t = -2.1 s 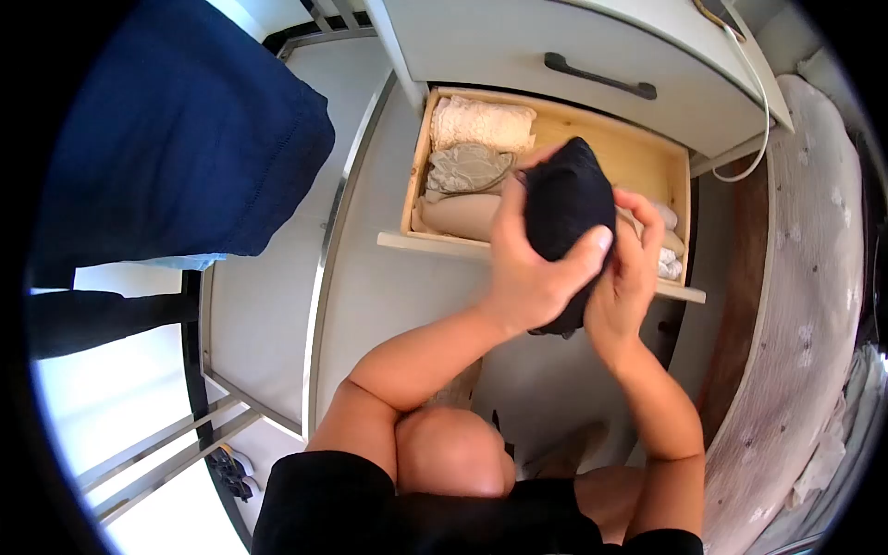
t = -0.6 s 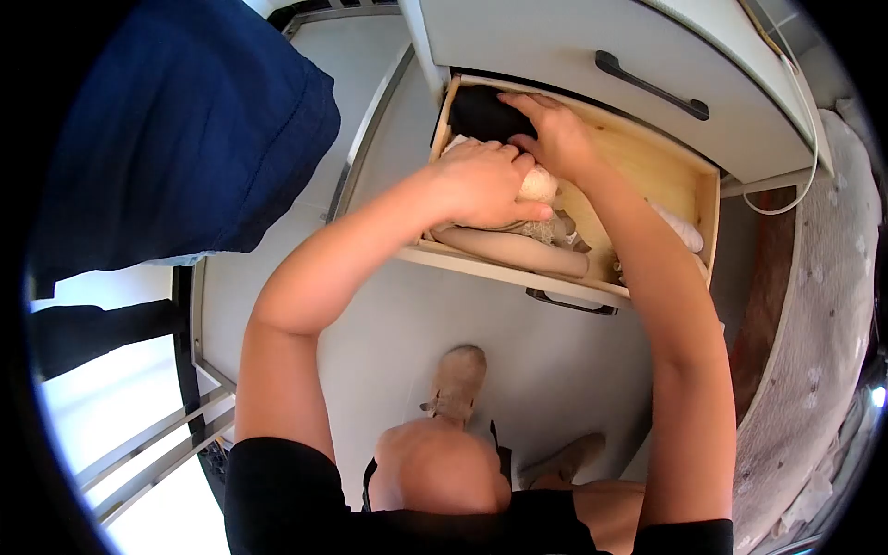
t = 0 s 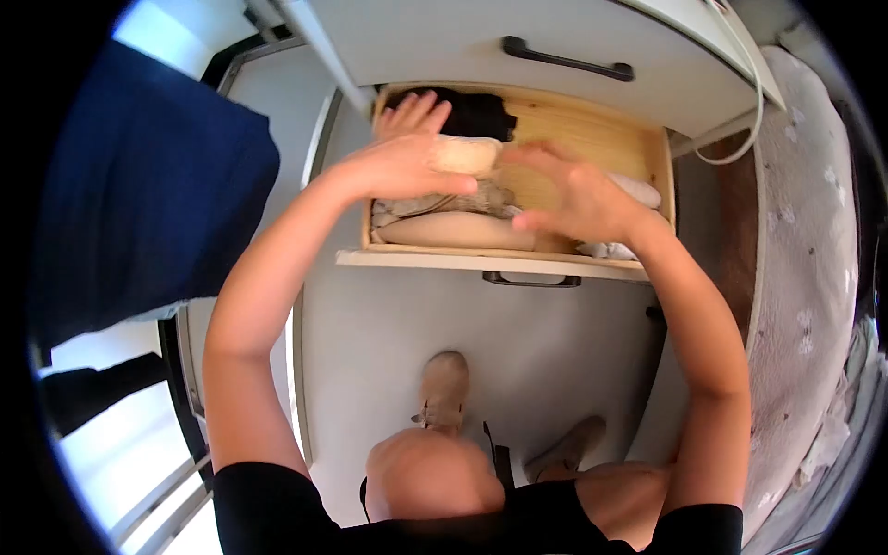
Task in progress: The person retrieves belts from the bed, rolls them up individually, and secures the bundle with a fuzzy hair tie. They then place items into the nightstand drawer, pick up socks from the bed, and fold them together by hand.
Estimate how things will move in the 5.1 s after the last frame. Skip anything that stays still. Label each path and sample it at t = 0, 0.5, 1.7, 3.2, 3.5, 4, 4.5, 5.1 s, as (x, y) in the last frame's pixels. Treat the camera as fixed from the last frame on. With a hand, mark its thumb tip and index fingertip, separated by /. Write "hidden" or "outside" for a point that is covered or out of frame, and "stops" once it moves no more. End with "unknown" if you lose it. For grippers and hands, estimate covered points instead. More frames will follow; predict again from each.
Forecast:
black belt: hidden hidden hidden hidden hidden (866, 344) (858, 272) (844, 338)
left hand: (461, 186)/(442, 101) (511, 175)/(496, 119) (485, 208)/(492, 184) (769, 328)/(803, 271) unknown
right hand: (525, 213)/(513, 152) (506, 276)/(515, 248) unknown

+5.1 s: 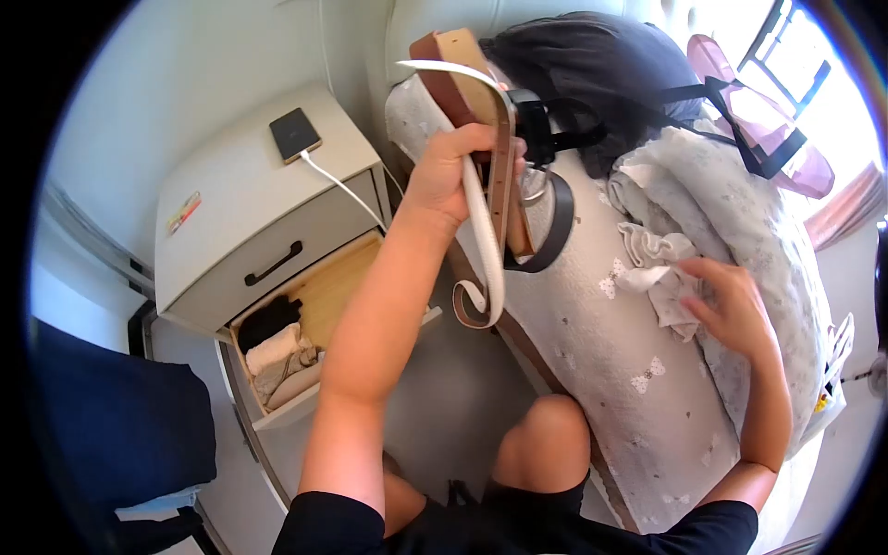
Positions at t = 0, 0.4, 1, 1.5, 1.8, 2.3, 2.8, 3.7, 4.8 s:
white belt: (476, 201) (445, 154) (432, 219) (336, 397) (349, 452) (301, 419) (208, 379) (243, 434) (257, 389)
brown belt with gold buckle: (465, 104) (443, 102) (464, 201) (352, 348) (322, 413) (411, 436) stops
black belt: (555, 215) (508, 257) (432, 325) (375, 375) (384, 409) (377, 418) stops
left hand: (494, 130)/(510, 102) (482, 121)/(479, 96) (413, 273)/(363, 175) (337, 407)/(316, 372) (337, 460)/(329, 452) (322, 480)/(288, 449) (210, 426)/(222, 421) (242, 485)/(219, 407) (273, 439)/(264, 430)
right hand: (690, 308)/(684, 265) (484, 245)/(522, 112) (442, 364)/(426, 288) (370, 453)/(352, 406) (389, 448)/(368, 437) (309, 434)/(297, 426) (371, 317)/(310, 321) (264, 458)/(257, 439) (292, 401)/(264, 405)

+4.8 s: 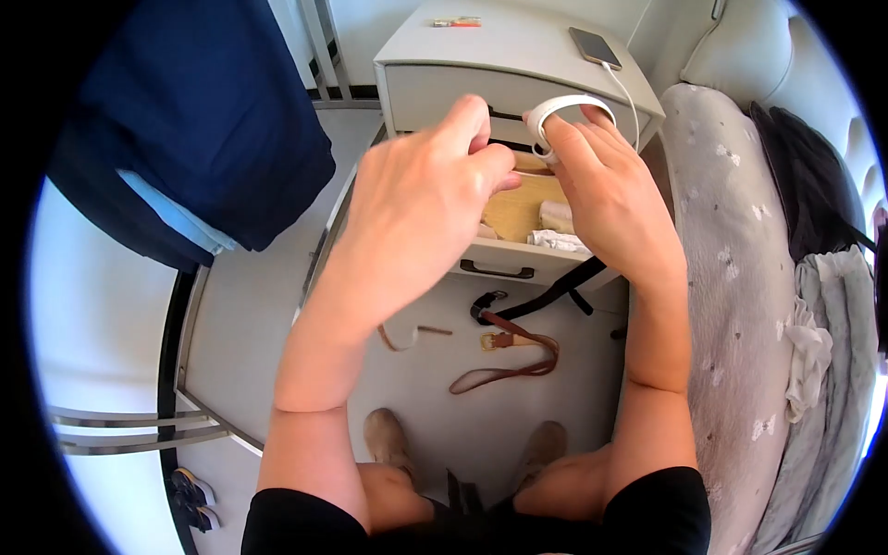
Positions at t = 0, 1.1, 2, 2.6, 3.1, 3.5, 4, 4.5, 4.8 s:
white belt: (566, 111) (502, 187) (553, 115) (529, 127) (515, 135) (505, 128) (500, 135) (478, 180) (496, 201)
left hand: (503, 178)/(499, 162) (417, 85)/(464, 97) (512, 158)/(508, 186) (510, 152)/(502, 110) (481, 132)/(481, 125) (487, 127)/(491, 123) (486, 143)/(483, 110) (445, 204)/(430, 206) (437, 156)/(433, 184)
right hand: (566, 165)/(548, 132) (563, 180)/(476, 214) (522, 152)/(527, 115) (500, 175)/(508, 143) (466, 193)/(491, 144) (470, 185)/(488, 148) (494, 180)/(490, 150) (466, 221)/(467, 180) (525, 181)/(478, 199)

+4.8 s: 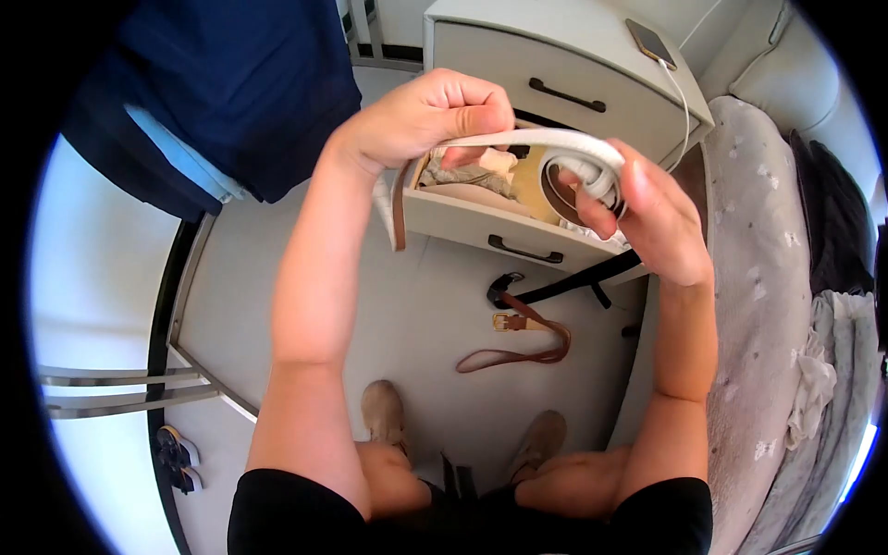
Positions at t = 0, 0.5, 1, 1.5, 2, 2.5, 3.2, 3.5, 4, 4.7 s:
white belt: (580, 180) (664, 89) (676, 92) (674, 110) (704, 102) (608, 155) (655, 105) (629, 109) (585, 164) (592, 130)
left hand: (518, 117)/(503, 148) (607, 112)/(622, 148) (617, 101)/(621, 133) (578, 94)/(603, 129) (634, 189)/(636, 198) (569, 163)/(530, 157) (603, 129)/(615, 153) (585, 189)/(574, 189) (536, 179)/(534, 168) (580, 73)/(593, 93)
right hand: (629, 166)/(557, 174) (736, 106)/(659, 63) (735, 113)/(685, 62) (749, 115)/(680, 68) (728, 129)/(701, 66) (603, 182)/(605, 172) (699, 121)/(642, 72) (575, 154)/(616, 108) (570, 184)/(596, 188) (644, 105)/(577, 103)

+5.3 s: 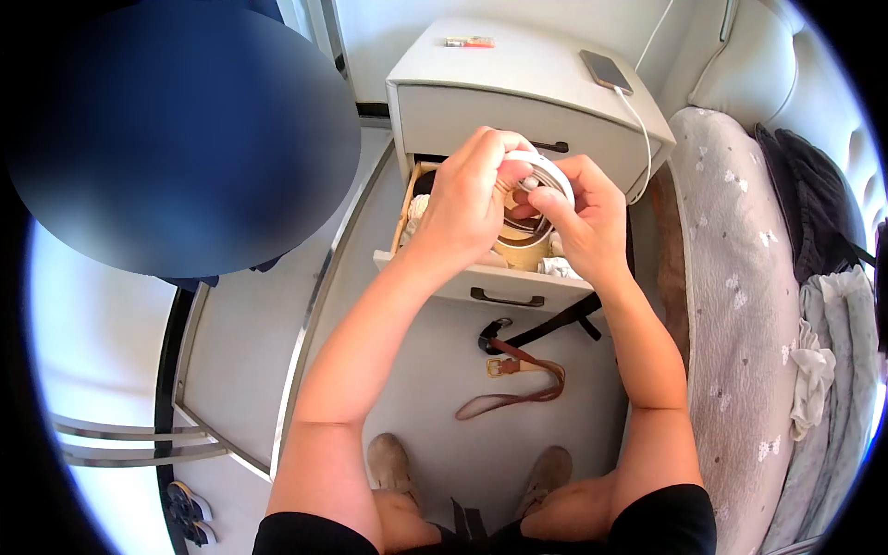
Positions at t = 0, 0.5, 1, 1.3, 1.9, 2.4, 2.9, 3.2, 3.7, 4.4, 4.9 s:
white belt: (533, 194) (543, 190) (516, 167) (526, 161) (527, 165) (532, 175) (515, 174) (510, 186) (576, 159) (511, 87) (448, 143)
white nightstand drawer with black handle: (534, 143) (534, 143) (534, 143) (534, 143) (534, 143) (534, 143) (534, 143) (534, 143) (534, 143) (519, 213) (521, 237)
left hand: (526, 155)/(523, 149) (535, 154)/(526, 159) (511, 130)/(505, 132) (535, 196)/(515, 122) (515, 149)/(520, 135) (477, 118)/(522, 137) (474, 130)/(504, 154) (480, 149)/(501, 156) (516, 144)/(511, 124) (516, 232)/(515, 227) (510, 251)/(512, 239)
right hand: (527, 195)/(531, 166) (532, 183)/(555, 140) (531, 195)/(538, 137) (547, 179)/(549, 132) (545, 183)/(543, 138) (537, 168)/(542, 142) (547, 163)/(540, 137) (557, 155)/(499, 141) (609, 136)/(564, 133) (515, 54)/(491, 81) (432, 116)/(433, 144)

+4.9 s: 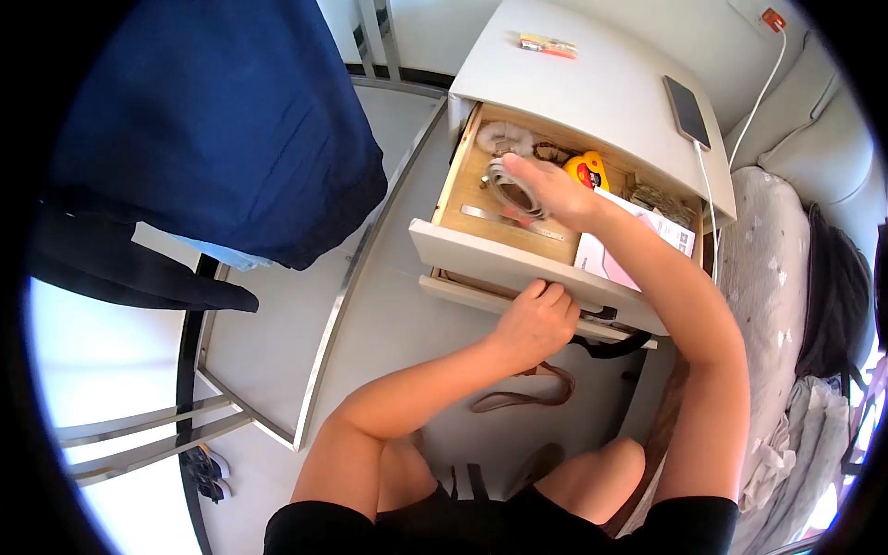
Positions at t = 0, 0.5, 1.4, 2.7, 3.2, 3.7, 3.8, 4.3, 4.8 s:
white belt: (518, 190) (582, 182) (636, 187) (642, 184) (648, 183) (647, 183) (645, 183) (644, 184) (606, 195)
metal ruler: (513, 223) (513, 223) (513, 223) (550, 225) (572, 213) (549, 231) (549, 240) (578, 258) hidden
fuzzy pale hair tie: (505, 139) (505, 139) (533, 152) (513, 149) stops
left hand: (560, 321)/(564, 308) (551, 312)/(556, 304) (530, 169)/(538, 154) (539, 221)/(534, 216) (554, 195)/(549, 187) (510, 211)/(512, 207) (516, 229)/(517, 225) (550, 244)/(547, 237) (539, 252)/(543, 247)
right hand: (506, 160)/(498, 181) (601, 148)/(560, 162) (669, 159)/(620, 154) (679, 160)/(629, 154) (684, 161)/(632, 152) (684, 161)/(632, 152) (683, 160)/(630, 152) (678, 160)/(627, 155) (627, 170)/(587, 165)

